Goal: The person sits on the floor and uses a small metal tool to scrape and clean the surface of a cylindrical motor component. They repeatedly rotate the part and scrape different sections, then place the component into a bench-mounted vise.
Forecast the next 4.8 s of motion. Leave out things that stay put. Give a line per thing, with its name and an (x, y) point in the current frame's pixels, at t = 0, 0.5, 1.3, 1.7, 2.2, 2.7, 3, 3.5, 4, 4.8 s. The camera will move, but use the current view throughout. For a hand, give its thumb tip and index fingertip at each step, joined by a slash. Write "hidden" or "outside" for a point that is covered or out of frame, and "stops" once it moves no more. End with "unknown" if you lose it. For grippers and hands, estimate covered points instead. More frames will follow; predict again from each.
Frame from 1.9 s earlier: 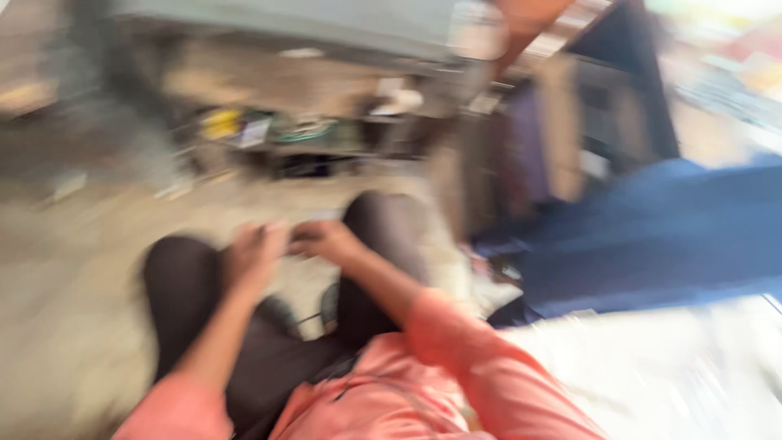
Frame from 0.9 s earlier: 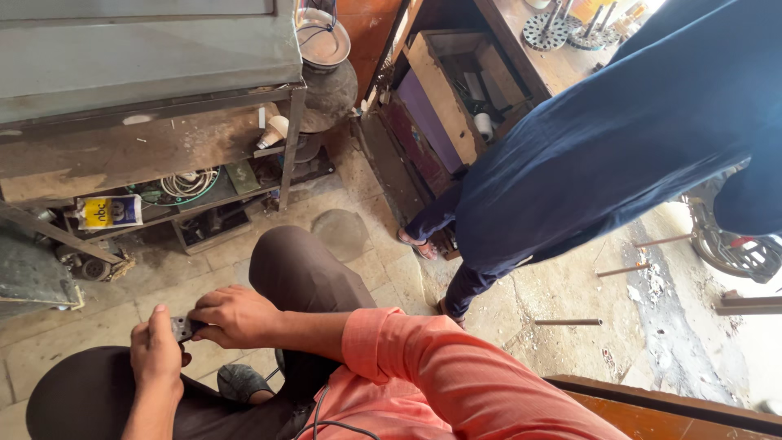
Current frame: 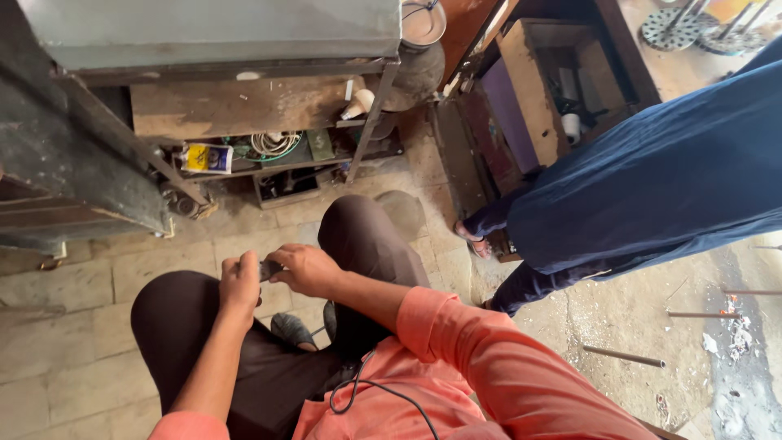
small flanged metal part: (265, 269) (266, 269) (275, 273) (258, 279) (240, 286) (246, 284) (244, 286) (242, 284) (249, 285) (265, 276)
left hand: (249, 255)/(253, 272) (261, 258)/(260, 259) (264, 259)/(283, 242) (255, 258)/(272, 248) (231, 269)/(273, 259) (236, 268)/(270, 252) (236, 270)/(269, 255) (235, 268)/(268, 252) (242, 268)/(270, 252) (258, 262)/(281, 245)
right hand: (273, 281)/(269, 261) (274, 281)/(268, 259) (283, 243)/(285, 235) (290, 239)/(288, 234) (279, 263)/(278, 254) (271, 258)/(275, 245) (273, 262)/(277, 251) (273, 259)/(272, 246) (272, 261)/(275, 248) (296, 248)/(292, 234)

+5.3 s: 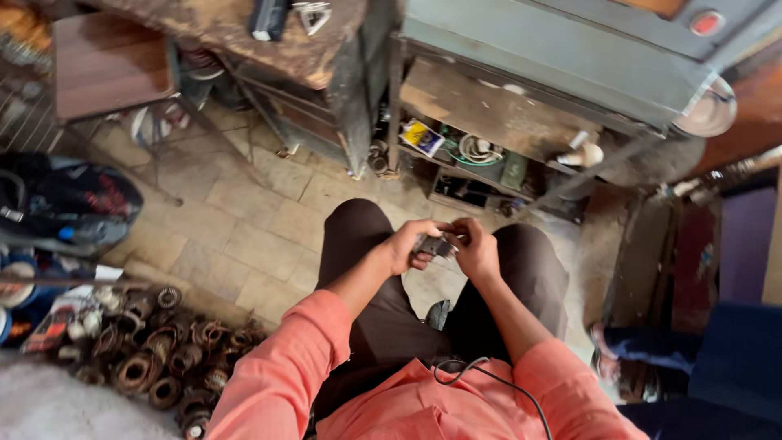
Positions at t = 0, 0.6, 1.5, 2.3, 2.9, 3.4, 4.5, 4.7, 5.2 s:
small flanged metal part: (431, 246) (437, 248) (441, 343) (427, 230) (417, 234) stops
left hand: (438, 232)/(457, 231) (439, 236)/(458, 234) (425, 359)/(470, 338) (417, 222)/(426, 222) (420, 218)/(421, 222) (420, 216)/(416, 226) (427, 224)/(419, 225) (426, 226)/(418, 226) (418, 225)/(417, 227)
right hand: (449, 237)/(459, 225) (457, 236)/(463, 232) (483, 361)/(484, 337) (560, 320)/(593, 281) (416, 250)/(430, 221) (419, 246)/(429, 228) stops

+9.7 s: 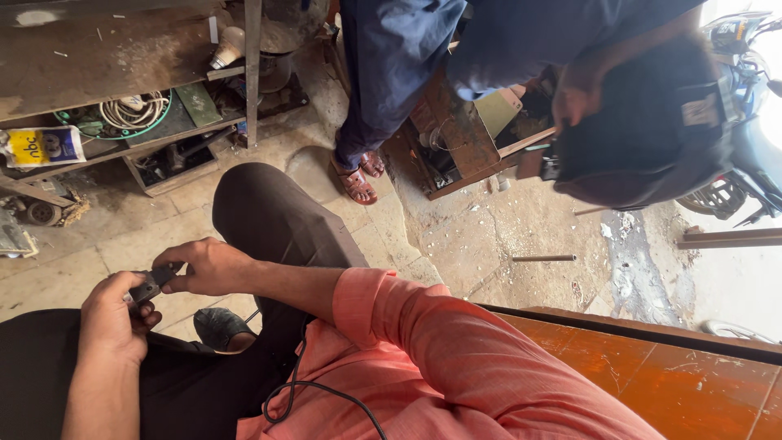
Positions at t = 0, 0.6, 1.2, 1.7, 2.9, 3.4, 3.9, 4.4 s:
small flanged metal part: (148, 286) (153, 284) (155, 280) (157, 281) (181, 288) (157, 299) (151, 289) (147, 292)
black tape roll: hidden hidden hidden (395, 238) (362, 196) (164, 237) (143, 242) (137, 276)
left hand: (136, 277)/(137, 278) (141, 275)/(142, 275) (142, 269)/(147, 271) (142, 273)/(148, 273) (166, 264)/(172, 257) (144, 282)/(138, 260) (132, 268)/(138, 254) (134, 275)/(132, 258)
right hand: (164, 295)/(154, 268) (170, 293)/(159, 267) (186, 277)/(178, 235) (429, 223)/(390, 213) (358, 187)/(354, 188) (162, 233)/(146, 231) (158, 244)/(149, 228) (154, 275)/(123, 255)

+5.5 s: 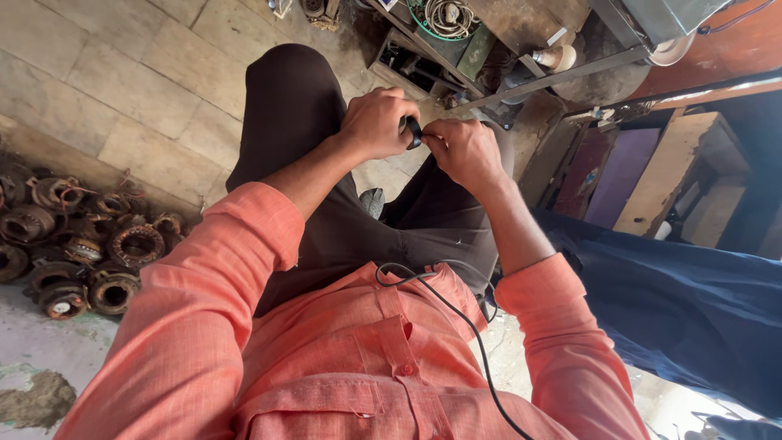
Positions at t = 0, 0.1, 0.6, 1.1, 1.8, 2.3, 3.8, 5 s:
small flanged metal part: hidden hidden hidden (399, 148) (405, 142) (407, 126) (409, 117) (410, 124)
black tape roll: (412, 132) (412, 132) (414, 131) (415, 135) (422, 128) (429, 128) (423, 150) (420, 144)
left hand: (407, 134)/(413, 123) (405, 134)/(412, 123) (412, 135)/(413, 121) (415, 131)/(420, 121) (417, 123)/(423, 114) (424, 113)/(426, 94) (414, 92)/(410, 85) (416, 101)/(406, 103)
right hand: (426, 140)/(426, 134) (427, 142)/(428, 137) (429, 145)/(435, 123) (432, 142)/(436, 137) (433, 129)/(437, 122) (432, 140)/(454, 94) (433, 125)/(423, 131) (428, 123)/(421, 133)

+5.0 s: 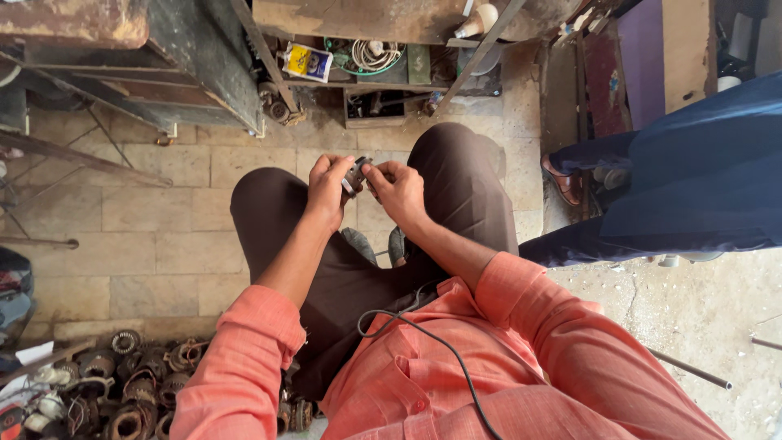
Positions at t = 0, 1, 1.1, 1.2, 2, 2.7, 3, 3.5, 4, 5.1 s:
small flanged metal part: (356, 177) (361, 190) (359, 188) (357, 191) (365, 184) (372, 192) (373, 194) (368, 190) stops
black tape roll: (373, 187) (386, 196) (386, 196) (386, 195) (387, 191) hidden hidden hidden hidden hidden
left hand: (349, 158)/(344, 164) (363, 169)/(366, 179) (360, 167)/(366, 177) (355, 167)/(365, 173) (379, 192)/(371, 169) (374, 191)/(379, 180) (374, 187)/(380, 180) (366, 174)/(373, 177) (375, 182)/(369, 167) (373, 175)/(372, 185)
right hand: (366, 169)/(369, 178) (375, 180)/(374, 181) (376, 179)/(374, 177) (372, 179)/(371, 171) (375, 168)/(374, 171) (380, 183)/(382, 175) (379, 182)/(387, 175) (380, 181)/(377, 165) (375, 182)/(375, 178) (378, 185)/(371, 165)

